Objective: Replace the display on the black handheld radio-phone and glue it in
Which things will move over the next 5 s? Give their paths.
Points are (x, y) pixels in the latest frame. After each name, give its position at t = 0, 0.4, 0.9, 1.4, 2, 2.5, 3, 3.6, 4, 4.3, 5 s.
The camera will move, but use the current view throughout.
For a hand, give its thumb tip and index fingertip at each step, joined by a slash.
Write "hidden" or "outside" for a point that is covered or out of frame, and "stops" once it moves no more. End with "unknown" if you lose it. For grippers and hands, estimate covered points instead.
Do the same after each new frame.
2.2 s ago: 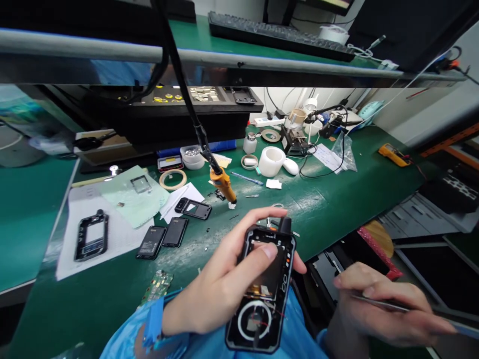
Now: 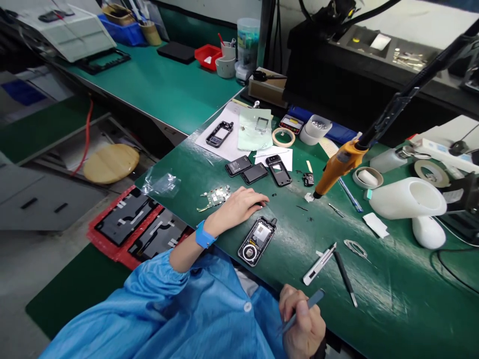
metal tweezers: (302, 311) (302, 293) (291, 258) (271, 268) (270, 262) (284, 238) (278, 233) (276, 234) (276, 235) (277, 234) (283, 234)
tiny phone component: (261, 204) (251, 206) (244, 234) (247, 251) (251, 250) hidden hidden hidden hidden hidden hidden
left hand: (259, 205)/(268, 203) (251, 206)/(255, 198) (245, 235)/(237, 219) (251, 254)/(242, 233) (254, 251)/(250, 237) (261, 243)/(263, 234) (257, 228)/(257, 222) stops
right hand: (303, 296)/(285, 322) (296, 286)/(281, 279) (288, 266)/(289, 248) (263, 265)/(263, 264) (263, 258)/(264, 262) (276, 230)/(281, 239) (272, 230)/(277, 237) (270, 231)/(273, 236) (268, 232)/(272, 238) (270, 230)/(274, 237) (276, 230)/(279, 236)

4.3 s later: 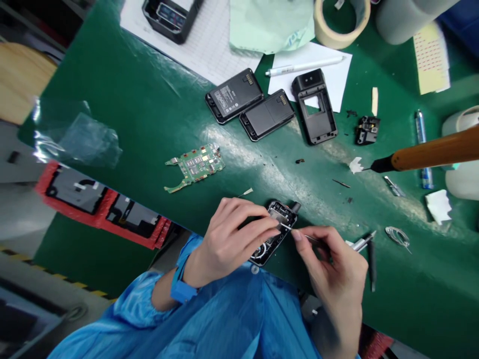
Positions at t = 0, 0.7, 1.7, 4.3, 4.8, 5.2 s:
black radio-phone housing with round speaker: (272, 231) (272, 231) (270, 229) hidden outside (280, 290)
metal tweezers: (305, 235) (316, 237) (363, 301) (412, 345) (404, 335) (409, 344)
left hand: (272, 225)/(277, 223) (274, 225)/(277, 221) (295, 209)/(277, 209) unknown
right hand: (295, 229)/(299, 236) (304, 228)/(307, 235) (353, 285)/(347, 288) (427, 347)/(387, 329) (416, 338)/(377, 321) (422, 345)/(383, 330)

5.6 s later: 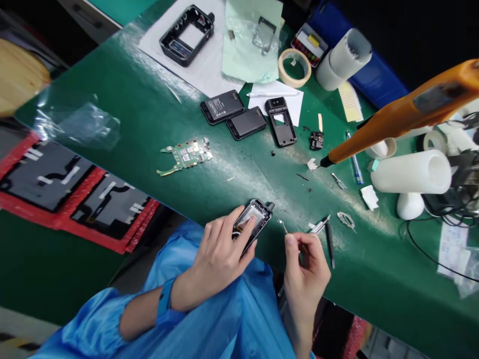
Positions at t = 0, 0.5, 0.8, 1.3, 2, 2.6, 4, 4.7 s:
metal tweezers: (290, 239) (279, 230) (279, 227) (278, 225) (278, 227) (279, 228) (276, 228) (271, 241)
left hand: (248, 234)/(253, 217) (263, 247)/(256, 217) (263, 245)/(258, 217) (260, 241)/(259, 216) (258, 240)/(259, 215) (259, 239)/(261, 216) (260, 239)/(259, 216) (261, 243)/(259, 218)
right hand: (289, 233)/(285, 242) (272, 223)/(272, 235) (270, 219)/(273, 231) (268, 215)/(272, 226) (268, 216)/(274, 226) (270, 216)/(275, 228) (267, 218)/(272, 231) (273, 234)/(267, 236)

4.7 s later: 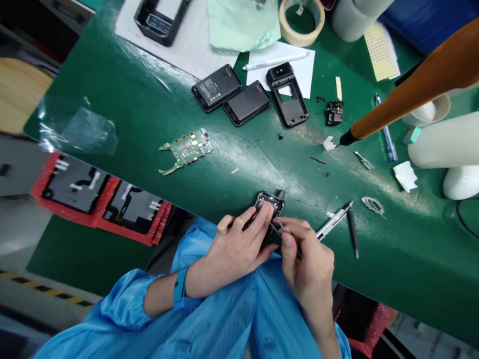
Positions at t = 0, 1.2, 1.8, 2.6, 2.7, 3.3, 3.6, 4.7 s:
metal tweezers: (283, 237) (280, 228) (296, 228) (294, 219) (294, 220) (294, 220) (294, 219) (308, 217)
right hand: (285, 231)/(279, 232) (274, 223)/(272, 225) (293, 222)/(287, 222) (284, 214)/(285, 215) (284, 213)/(285, 214) (283, 211)/(287, 216) (283, 210)/(287, 215) (301, 220)/(299, 205)

